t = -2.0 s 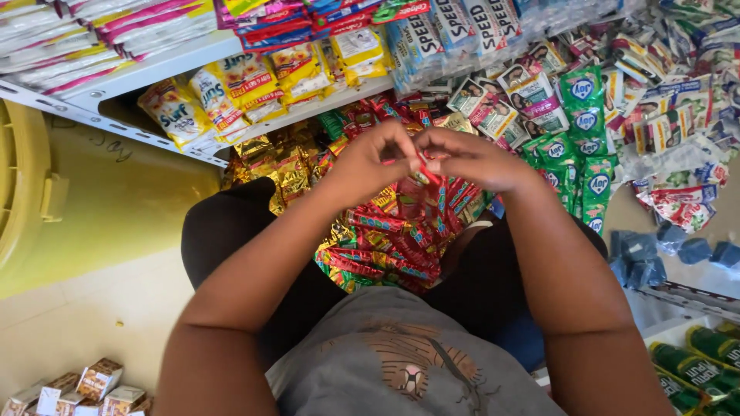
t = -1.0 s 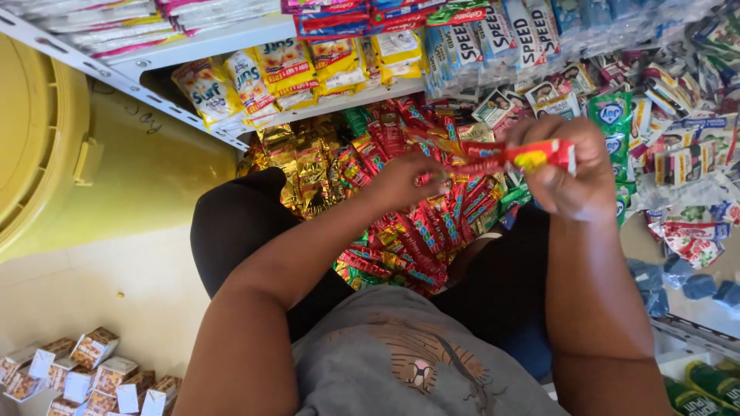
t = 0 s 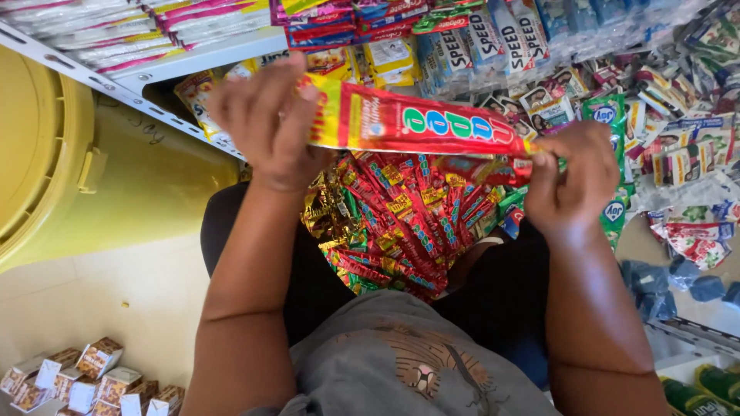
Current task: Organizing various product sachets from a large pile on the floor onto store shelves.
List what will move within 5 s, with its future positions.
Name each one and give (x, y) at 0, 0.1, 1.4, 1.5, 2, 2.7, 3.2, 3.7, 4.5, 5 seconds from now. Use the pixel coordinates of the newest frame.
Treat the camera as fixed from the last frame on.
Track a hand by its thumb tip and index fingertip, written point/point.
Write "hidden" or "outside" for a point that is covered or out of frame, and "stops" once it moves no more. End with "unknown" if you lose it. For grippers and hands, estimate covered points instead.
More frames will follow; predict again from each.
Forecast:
long red Hapee toothpaste sachet strip: (422, 122) (426, 111) (485, 93) (489, 98) (500, 96) (500, 96) (459, 134) (400, 161) (431, 170) (432, 137)
left hand: (318, 97)/(316, 83) (309, 88)/(314, 66) (351, 137)/(332, 103) (359, 145)/(338, 113) (338, 150)/(353, 129) (342, 129)/(358, 109) (377, 142)/(389, 134) (404, 137)/(402, 123) (416, 185)/(420, 168) (393, 163)/(386, 142)
right hand: (539, 140)/(541, 144) (544, 148)/(547, 149) (662, 70)/(662, 81) (667, 67)/(667, 78) (685, 64)/(685, 72) (655, 75)/(657, 76) (529, 118)/(533, 113) (438, 150)/(439, 146) (451, 178)/(437, 154) (479, 122)/(483, 121)

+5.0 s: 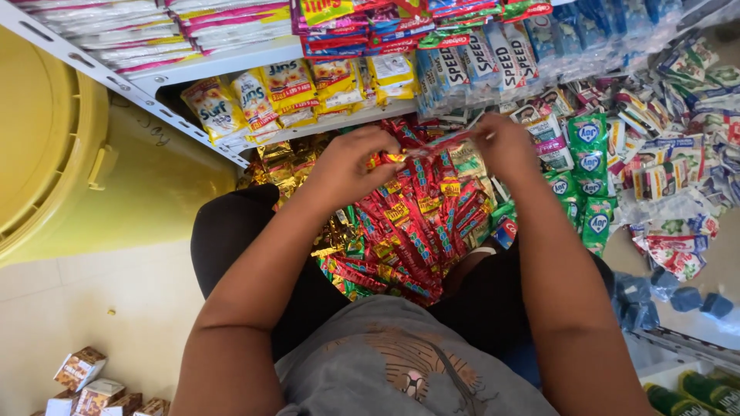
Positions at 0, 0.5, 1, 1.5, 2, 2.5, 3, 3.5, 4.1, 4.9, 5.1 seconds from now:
long red Hapee toothpaste sachet strip: (435, 147) (422, 178) (418, 157) (413, 151) (475, 91) (412, 119) (450, 119) (424, 120) (393, 52) (406, 4) (407, 5)
left hand: (400, 169)/(394, 149) (375, 122)/(371, 120) (413, 100)/(409, 109) (397, 42)/(395, 66) (407, 42)/(400, 31) (440, 63)/(408, 86) (441, 57)/(442, 74) (456, 165)/(435, 118) outside (416, 184)/(482, 134) (404, 153)/(461, 105)
right hand: (478, 135)/(482, 134) (469, 115)/(483, 116) (439, 159)/(437, 142) (436, 162)/(425, 136) (443, 169)/(443, 129) (429, 188)/(433, 164) (419, 176)/(440, 139) (416, 190)/(414, 154) (413, 189)/(427, 131) (431, 139)/(431, 106) (450, 146)/(435, 110)

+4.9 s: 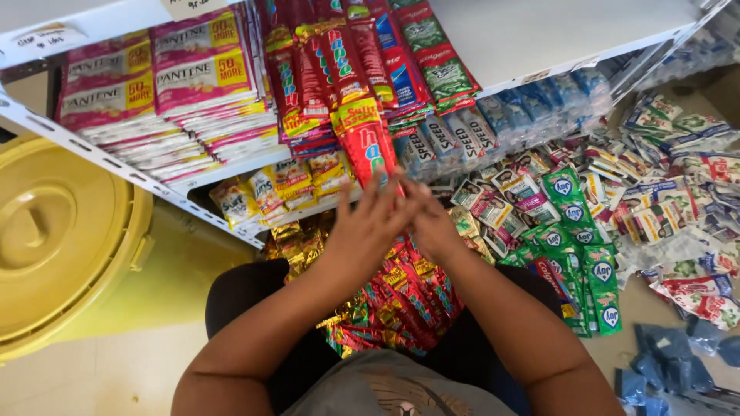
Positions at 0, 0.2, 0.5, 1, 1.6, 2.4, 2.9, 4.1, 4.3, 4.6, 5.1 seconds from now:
long red Hapee toothpaste sachet strip: (356, 118) (355, 119) (353, 110) (350, 89) (359, 126) (377, 148) (483, 100) (475, 56) (478, 58) (474, 61) (464, 50)
left hand: (389, 239)/(422, 192) (374, 217)/(402, 175) (371, 206)/(396, 168) (364, 160)/(380, 116) (394, 223)/(373, 170) (344, 104)/(363, 99) (464, 50)/(447, 40) outside (438, 9)/outside (399, 199)/(404, 188) (410, 233)/(410, 226)
right hand: (402, 205)/(399, 180) (413, 206)/(399, 182) (424, 201)/(405, 177) (441, 190)/(414, 170) (411, 203)/(396, 167) (453, 223)/(448, 176) (550, 171)/(560, 146) (500, 113)/(528, 94) (500, 114)/(527, 99) (513, 114)/(546, 106) (505, 105)/(509, 94)

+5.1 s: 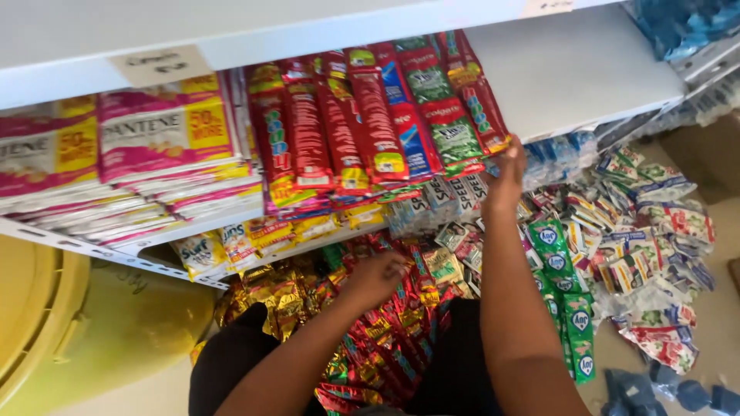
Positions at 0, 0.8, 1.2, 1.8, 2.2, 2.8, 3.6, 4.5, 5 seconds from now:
long red Hapee toothpaste sachet strip: (471, 83) (433, 76) (433, 76) hidden hidden hidden hidden hidden hidden
small bunch of red Hapee sachet strips: (372, 113) (344, 61) (352, 54) (442, 60) (491, 64) (463, 74) (454, 99) (453, 73) (425, 75)
large bunch of red Hapee sachet strips: (305, 129) (305, 129) (305, 129) (305, 129) (305, 129) (305, 129) (305, 129) (305, 129) (284, 99)
left hand: (405, 273)/(403, 263) (374, 280)/(377, 255) (373, 282)/(374, 259) (373, 271)/(374, 252) (374, 268)/(375, 252) (373, 270)/(375, 251) (379, 271)/(380, 257) (376, 268)/(379, 247) (305, 219)/(301, 196)
right hand: (513, 151)/(513, 137) (315, 92)/(352, 46) (344, 114)/(342, 59) outside (478, 93)/(467, 58) (447, 88)/(456, 53) (430, 45)/(442, 33) (444, 61)/(460, 37) (320, 105)/(328, 78)

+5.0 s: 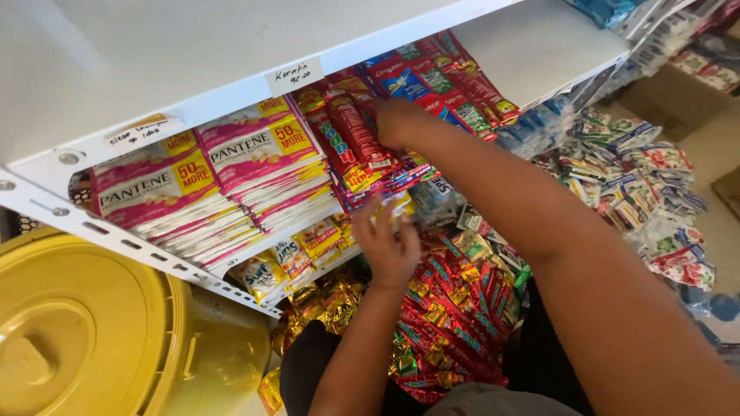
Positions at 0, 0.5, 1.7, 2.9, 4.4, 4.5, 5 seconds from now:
large bunch of red Hapee sachet strips: (353, 129) (353, 131) (343, 114) (344, 88) (468, 88) (469, 80) (469, 86)
left hand: (407, 218)/(401, 200) (370, 211)/(353, 190) (380, 214)/(363, 189) (382, 209)/(370, 184) stops
right hand: (380, 129)/(379, 106) (342, 144)/(357, 100) (367, 156)/(354, 91) (370, 94)/(350, 64) (466, 108)/(478, 63) (468, 111)/(477, 63) (475, 102)/(472, 63)

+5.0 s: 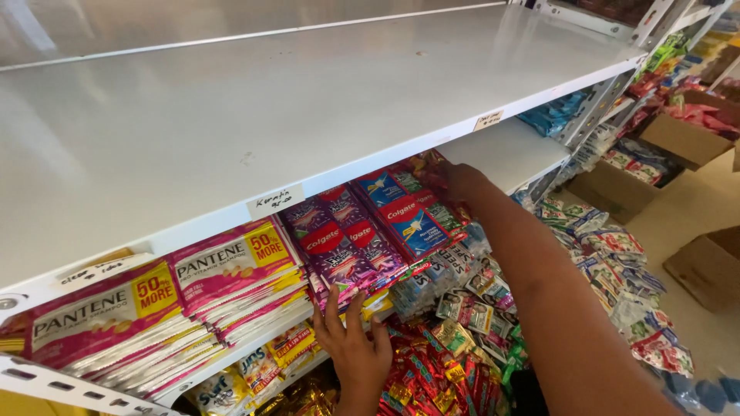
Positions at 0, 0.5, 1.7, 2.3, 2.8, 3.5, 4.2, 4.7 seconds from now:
right hand: (450, 194)/(443, 161) (418, 183)/(431, 159) (424, 216)/(413, 203) (436, 253)/(433, 213) (435, 265)/(420, 213) (422, 244)/(404, 215) (418, 266)/(397, 220) (420, 246)/(404, 213)

